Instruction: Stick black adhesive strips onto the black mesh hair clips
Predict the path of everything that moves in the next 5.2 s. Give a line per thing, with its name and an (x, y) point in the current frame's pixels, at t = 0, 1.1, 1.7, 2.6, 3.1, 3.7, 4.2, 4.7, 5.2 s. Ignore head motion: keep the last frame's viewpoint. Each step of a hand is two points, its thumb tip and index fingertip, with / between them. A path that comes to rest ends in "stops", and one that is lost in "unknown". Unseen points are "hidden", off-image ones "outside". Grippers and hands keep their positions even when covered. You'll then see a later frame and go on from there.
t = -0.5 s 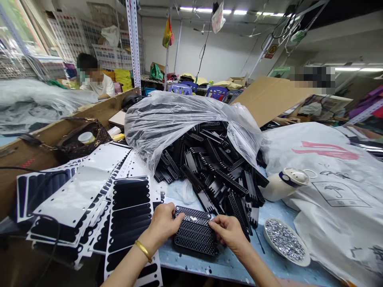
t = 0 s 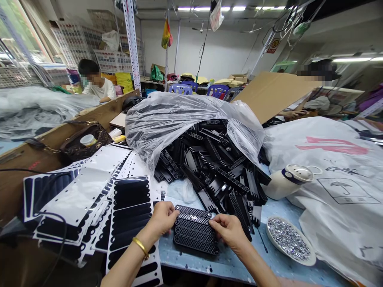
left hand: (179, 211)/(175, 217) (178, 210)/(175, 217) (185, 218)/(187, 226) (182, 219)/(172, 224) (181, 220)/(174, 226) (176, 217)/(174, 229) (175, 217)/(174, 229) (182, 219)/(176, 226) (182, 219)/(175, 226)
right hand: (208, 220)/(212, 228) (211, 219)/(211, 229) (198, 219)/(192, 219) (206, 226)/(212, 239) (210, 230)/(213, 238) (210, 230)/(213, 236) (210, 232)/(215, 234) (210, 229)/(214, 236) (210, 228)/(214, 236)

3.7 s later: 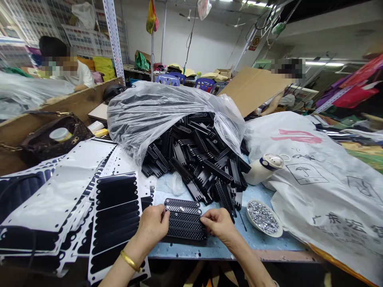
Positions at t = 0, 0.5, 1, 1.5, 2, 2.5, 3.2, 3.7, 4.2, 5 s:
left hand: (166, 209)/(164, 221) (165, 210)/(165, 221) (172, 211)/(166, 218) (172, 211)/(165, 218) (173, 212)/(165, 214) (169, 213)/(165, 217) (179, 208)/(183, 213) (180, 209)/(182, 214) (176, 218)/(177, 224) (171, 219)/(162, 229)
right hand: (199, 218)/(201, 223) (198, 219)/(203, 221) (199, 217)/(202, 222) (198, 216)/(202, 223) (199, 217)/(202, 223) (199, 216)/(200, 222) (186, 211)/(180, 210) (198, 212)/(195, 214) (198, 227)/(193, 227) (195, 225)/(200, 235)

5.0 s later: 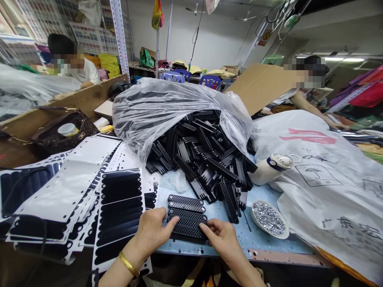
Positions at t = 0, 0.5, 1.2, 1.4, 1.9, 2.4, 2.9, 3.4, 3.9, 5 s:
left hand: (174, 216)/(165, 226) (172, 215)/(166, 227) (171, 216)/(166, 223) (171, 216)/(166, 222) (170, 221)/(164, 227) (168, 233)/(174, 226) (168, 232)/(173, 229) (168, 232)/(173, 229) stops
right hand: (198, 223)/(203, 233) (203, 224)/(206, 232) (204, 224)/(206, 232) (204, 224)/(206, 233) (196, 210)/(191, 209) (200, 221)/(202, 231) (198, 234)/(206, 243) (203, 232)/(209, 239) stops

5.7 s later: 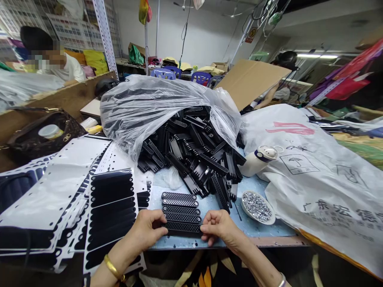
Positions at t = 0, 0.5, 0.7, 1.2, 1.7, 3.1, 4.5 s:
left hand: (164, 230)/(166, 228) (165, 229)/(166, 228) (164, 230)/(166, 228) (165, 231)/(166, 229) (165, 231)/(166, 228) (159, 231)/(162, 225) (155, 231)/(168, 221)
right hand: (198, 229)/(204, 229) (196, 226)/(204, 231) (196, 225)/(203, 232) (196, 226)/(202, 229) (196, 222)/(203, 229) (243, 209)/(245, 211) (196, 226)/(188, 223)

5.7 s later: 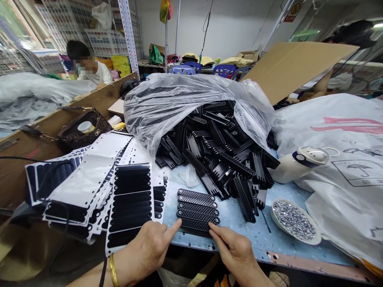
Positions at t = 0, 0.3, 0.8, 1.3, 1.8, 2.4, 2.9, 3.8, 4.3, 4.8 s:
left hand: (163, 236)/(182, 220) (171, 232)/(184, 218) (177, 221)/(183, 222) (174, 223)/(184, 219) (172, 225)/(182, 220) (161, 243)/(181, 221) (167, 215)/(178, 203) (169, 209)/(177, 211) (112, 247)/(108, 254) (118, 238)/(118, 246)
right hand: (214, 229)/(204, 225) (213, 228)/(204, 224) (213, 228)/(204, 225) (213, 228)/(205, 225) (214, 229)/(205, 225) (214, 228)/(204, 225) (233, 226)/(225, 222) (227, 224)/(216, 223) unknown

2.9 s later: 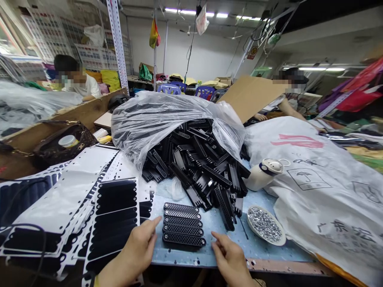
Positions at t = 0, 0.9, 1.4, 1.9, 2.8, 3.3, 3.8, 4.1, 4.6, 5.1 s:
white backing sheet of black adhesive strips: (116, 226) (116, 226) (122, 226) (122, 220) (127, 211) (121, 219) stops
black adhesive strip: hidden hidden outside outside (73, 251) (112, 262) (164, 276) (169, 259) (200, 243) (180, 234)
left hand: (152, 231)/(163, 217) (155, 224)/(163, 226) (89, 276)/(83, 286) (97, 263)/(97, 272) (105, 242)/(99, 259) (130, 244)/(126, 261) (166, 246)/(160, 261) (168, 247)/(163, 261) (158, 246)/(158, 242) (160, 239)/(164, 237)
right hand: (214, 235)/(208, 233) (210, 234)/(200, 234) unknown

